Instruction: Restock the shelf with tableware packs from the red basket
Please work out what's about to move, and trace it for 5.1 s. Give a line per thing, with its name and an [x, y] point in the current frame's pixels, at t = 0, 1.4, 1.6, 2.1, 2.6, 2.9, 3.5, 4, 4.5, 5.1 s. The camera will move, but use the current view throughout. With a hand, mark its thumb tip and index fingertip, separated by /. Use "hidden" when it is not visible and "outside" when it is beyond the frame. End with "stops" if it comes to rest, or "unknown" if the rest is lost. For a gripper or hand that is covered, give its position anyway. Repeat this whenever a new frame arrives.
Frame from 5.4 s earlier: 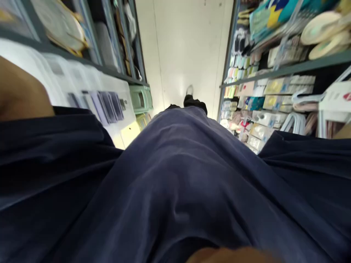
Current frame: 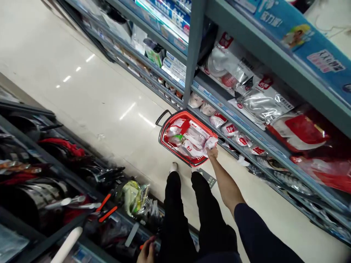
white pack of clear plastic cups: [207, 145] hidden hidden hidden hidden hidden outside outside outside outside

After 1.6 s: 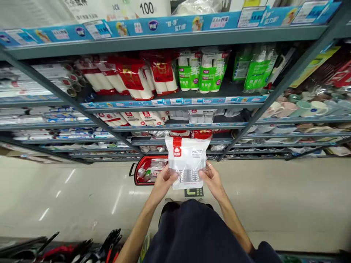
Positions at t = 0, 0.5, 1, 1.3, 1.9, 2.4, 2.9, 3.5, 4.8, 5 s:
white pack of clear plastic cups: [187, 161] [194, 159] [211, 168] [231, 153] [238, 118] [238, 117] [239, 115] stops
left hand: [178, 172]/[179, 161] [185, 169]/[187, 161] [204, 176]/[202, 166] [227, 160]/[222, 153] [234, 124]/[229, 119] [234, 119]/[230, 114] [235, 119]/[231, 116] [233, 121]/[229, 116] [218, 124]/[218, 123] [220, 124]/[220, 124]
right hand: [199, 171]/[199, 160] [212, 171]/[211, 161] [222, 178]/[225, 170] [243, 161]/[244, 153] [247, 122]/[248, 116] [243, 119]/[244, 115] [241, 121]/[249, 114] [245, 125]/[245, 119] [229, 123]/[228, 125] [230, 124]/[229, 125]

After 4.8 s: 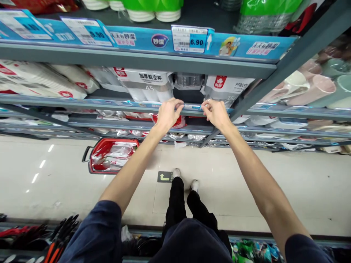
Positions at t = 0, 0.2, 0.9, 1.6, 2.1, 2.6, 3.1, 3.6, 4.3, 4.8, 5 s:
white tableware set pack with red pieces: [120, 154] [120, 154] [120, 154] [120, 154] [120, 154] [120, 153] [93, 158] [51, 197] [28, 213] [23, 241] [21, 206]
left hand: [182, 106]/[184, 105] [185, 106]/[187, 106] [186, 112]/[184, 104] [111, 223]/[107, 235] [76, 224]/[91, 225] unknown
right hand: [202, 106]/[201, 108] [203, 108]/[202, 109] [201, 114]/[205, 105] [170, 199]/[171, 199] [101, 172]/[108, 170] [109, 162]/[112, 160] [77, 152]/[85, 153] outside outside/[0, 234] outside/[35, 235] outside/[15, 212]

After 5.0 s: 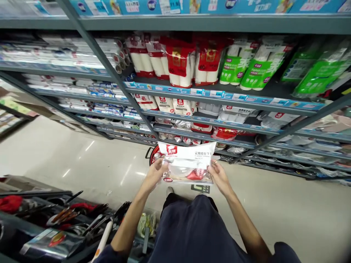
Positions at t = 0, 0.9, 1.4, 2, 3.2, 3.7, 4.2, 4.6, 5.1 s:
white tableware set pack with red pieces: [186, 163] [166, 146] [165, 122] [161, 121] stops
left hand: [170, 162]/[169, 159] [152, 141]/[153, 142] [157, 122]/[154, 118] [156, 124]/[153, 121] [154, 130]/[155, 130] unknown
right hand: [206, 166]/[207, 159] [171, 146]/[177, 145] [168, 122]/[172, 120] [164, 126]/[169, 122] [162, 133]/[164, 133] [173, 154]/[175, 155] unknown

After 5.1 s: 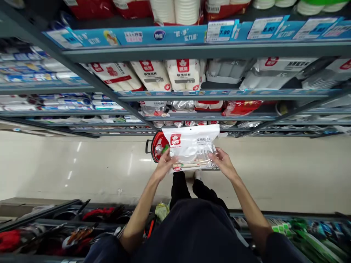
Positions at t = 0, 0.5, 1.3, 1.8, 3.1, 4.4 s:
white tableware set pack with chopsticks: [191, 148] [189, 148] [184, 132] [187, 106] [183, 105] [198, 138]
left hand: [180, 157]/[178, 148] [179, 154]/[178, 149] [175, 138]/[172, 134] [176, 110]/[174, 109] [173, 114]/[170, 108] [157, 118]/[157, 116]
right hand: [210, 153]/[209, 150] [202, 150]/[204, 147] [192, 137]/[195, 132] unknown

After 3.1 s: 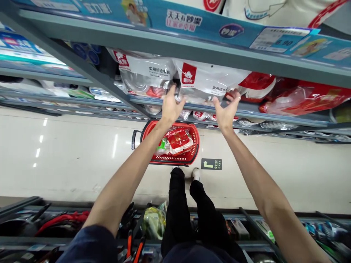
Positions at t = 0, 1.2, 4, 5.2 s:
white tableware set pack with red pieces: [145, 76] [138, 84] [150, 81] [150, 81]
white tableware set pack with chopsticks: [207, 83] [226, 148] [202, 89] [202, 89]
red pack of plastic bowls: [180, 139] [180, 139] hidden [215, 181]
left hand: [184, 99]/[179, 86] [154, 103]/[155, 98] [167, 200]/[171, 198] outside
right hand: [214, 99]/[225, 92] [227, 159]/[238, 157] unknown

